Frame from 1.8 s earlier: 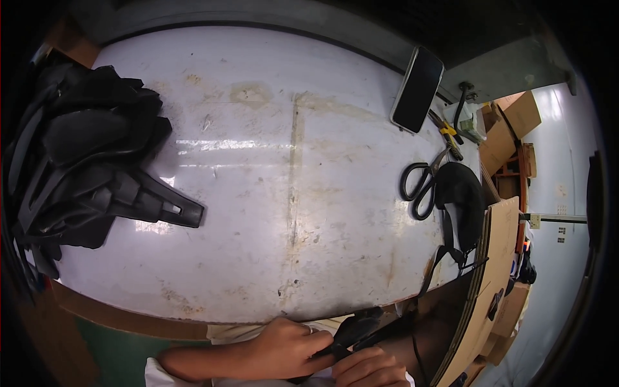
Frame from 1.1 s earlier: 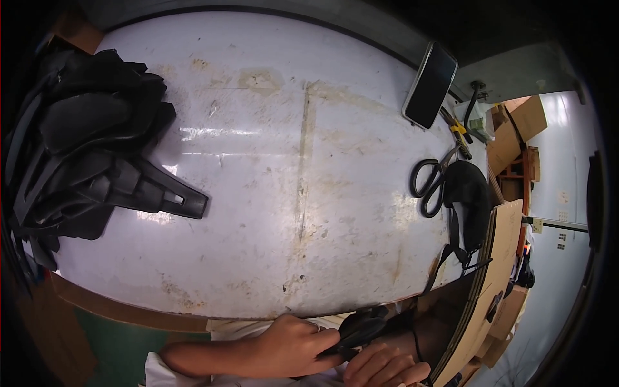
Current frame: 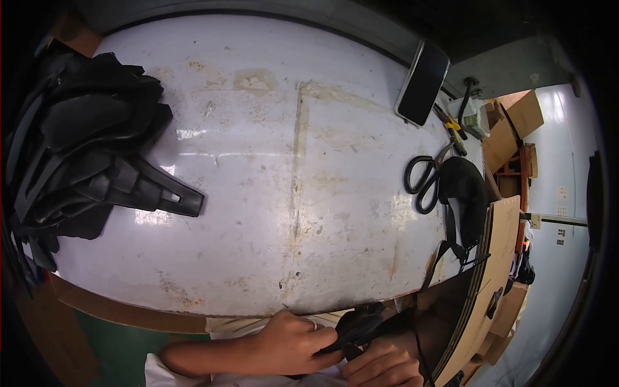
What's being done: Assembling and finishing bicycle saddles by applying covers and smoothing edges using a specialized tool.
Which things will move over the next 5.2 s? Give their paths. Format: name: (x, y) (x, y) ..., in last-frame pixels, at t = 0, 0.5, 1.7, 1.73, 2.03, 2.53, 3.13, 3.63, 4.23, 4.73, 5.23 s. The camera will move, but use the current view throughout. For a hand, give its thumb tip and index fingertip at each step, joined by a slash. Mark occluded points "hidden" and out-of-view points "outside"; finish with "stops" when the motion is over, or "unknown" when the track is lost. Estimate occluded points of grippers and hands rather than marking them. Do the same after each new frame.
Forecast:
black saddle cover: (356, 327) (355, 328) (357, 327) (359, 328) (356, 325) (360, 325) (347, 327) (367, 319) (370, 317) (355, 314) (352, 314)
scraper with taped handle: (354, 352) hidden hidden hidden (374, 344) (436, 376) (423, 334) (406, 358) (435, 357) (369, 360) (378, 351)
left hand: (339, 354)/(315, 347) (331, 354)/(314, 348) (328, 355)/(319, 344) (328, 355)/(319, 343) (340, 351)/(315, 350) (341, 350)/(340, 335) (316, 357)/(330, 326) (347, 358)/(360, 321) (376, 358)/(380, 313) (348, 349)/(350, 312) (351, 349)/(349, 314)
right hand: outside outside outside outside outside outside/(413, 377) (374, 357)/(378, 325) (361, 350)/(387, 323) (395, 366)/(418, 332) outside outside

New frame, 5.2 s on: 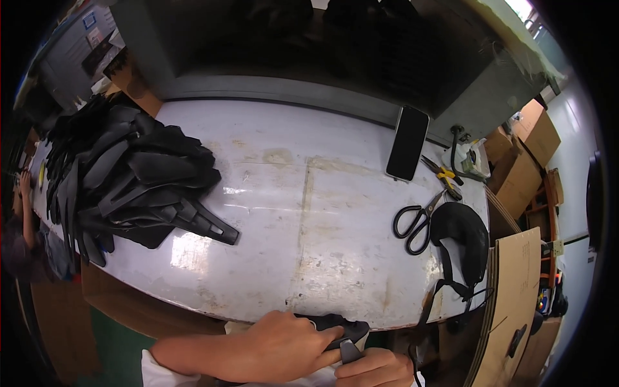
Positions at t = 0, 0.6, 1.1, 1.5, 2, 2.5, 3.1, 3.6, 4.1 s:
black saddle cover: (339, 328) (339, 328) (334, 328) (317, 337) (344, 322) (361, 318) (379, 302) (376, 297) (294, 357)
scraper with taped handle: (351, 353) (352, 360) (339, 345) (349, 353) (308, 376) (379, 361) (320, 379) (325, 377) (358, 373)
left hand: (334, 355)/(338, 330) (333, 354)/(338, 328) (317, 354)/(323, 326) outside/(273, 368) (298, 381)/(313, 347) (308, 371)/(321, 338) (330, 371)/(349, 328) (340, 369)/(350, 321) (282, 358)/(295, 331)

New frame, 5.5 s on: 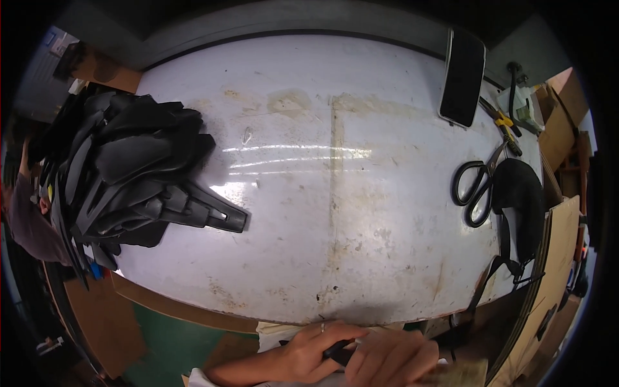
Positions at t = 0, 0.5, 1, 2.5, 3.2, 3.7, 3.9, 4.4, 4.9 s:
black saddle cover: (338, 351) (327, 349) (326, 350) (322, 343) (335, 376) (330, 334) (326, 334) (325, 334) (319, 330)
scraper with taped handle: (445, 373) (351, 355) (358, 360) (408, 363) (435, 254) stops
left hand: (351, 346)/(365, 329) (349, 345)/(362, 327) (347, 344)/(358, 328) (346, 337)/(356, 328) outside (295, 351)/(259, 319) (298, 353)/(261, 324) (303, 352)/(258, 329) (322, 347)/(256, 315)
right hand: outside outside outside outside (349, 366)/(349, 345) (358, 353)/(373, 341) (358, 351)/(373, 340) (353, 355)/(369, 339) (352, 356)/(368, 340)

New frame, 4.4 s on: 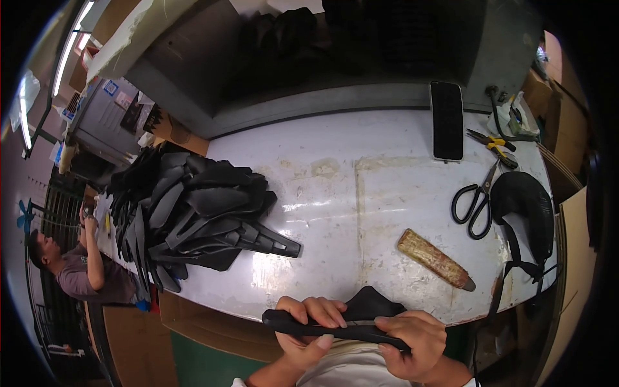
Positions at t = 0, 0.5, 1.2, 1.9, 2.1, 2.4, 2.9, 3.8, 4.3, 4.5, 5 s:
black saddle cover: (353, 322) (348, 320) (348, 309) (320, 331) (313, 316) (383, 319) (375, 344) (340, 340) (401, 297) (565, 262) hidden
left hand: (336, 339)/(303, 318) (351, 338)/(303, 307) (318, 318)/(337, 296) (274, 319)/(309, 314) (265, 302)/(303, 296) (318, 327)/(325, 300) (363, 335)/(367, 319) (326, 315)/(337, 313) (325, 289)/(336, 280) (250, 263)/(251, 259) (166, 290)/(142, 270)
right hand: (375, 341)/(388, 328) (374, 342)/(387, 329) (373, 337)/(385, 322) (377, 361)/(353, 340) (345, 348)/(349, 319) (434, 308)/(416, 289) (397, 324)/(387, 318) (343, 354)/(352, 338) (446, 284)/(448, 271) (559, 279)/(565, 280) (524, 272)/(528, 254)

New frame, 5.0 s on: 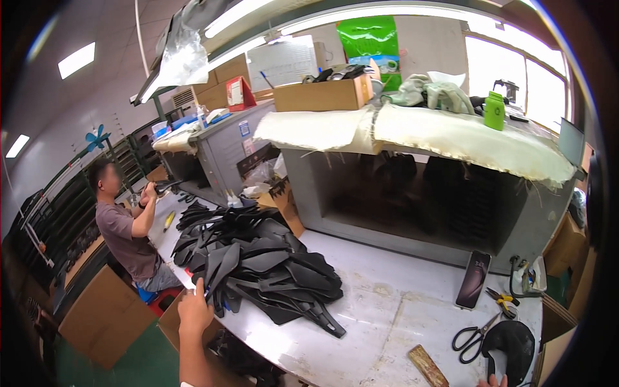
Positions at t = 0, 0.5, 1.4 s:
black saddle cover: (219, 268) (237, 277) (259, 276)
left hand: (208, 308)/(198, 282) (242, 307)/(235, 298) (277, 284)/(269, 284)
right hand: outside/(501, 379) (316, 369)/(317, 352) (265, 295)/(259, 280)

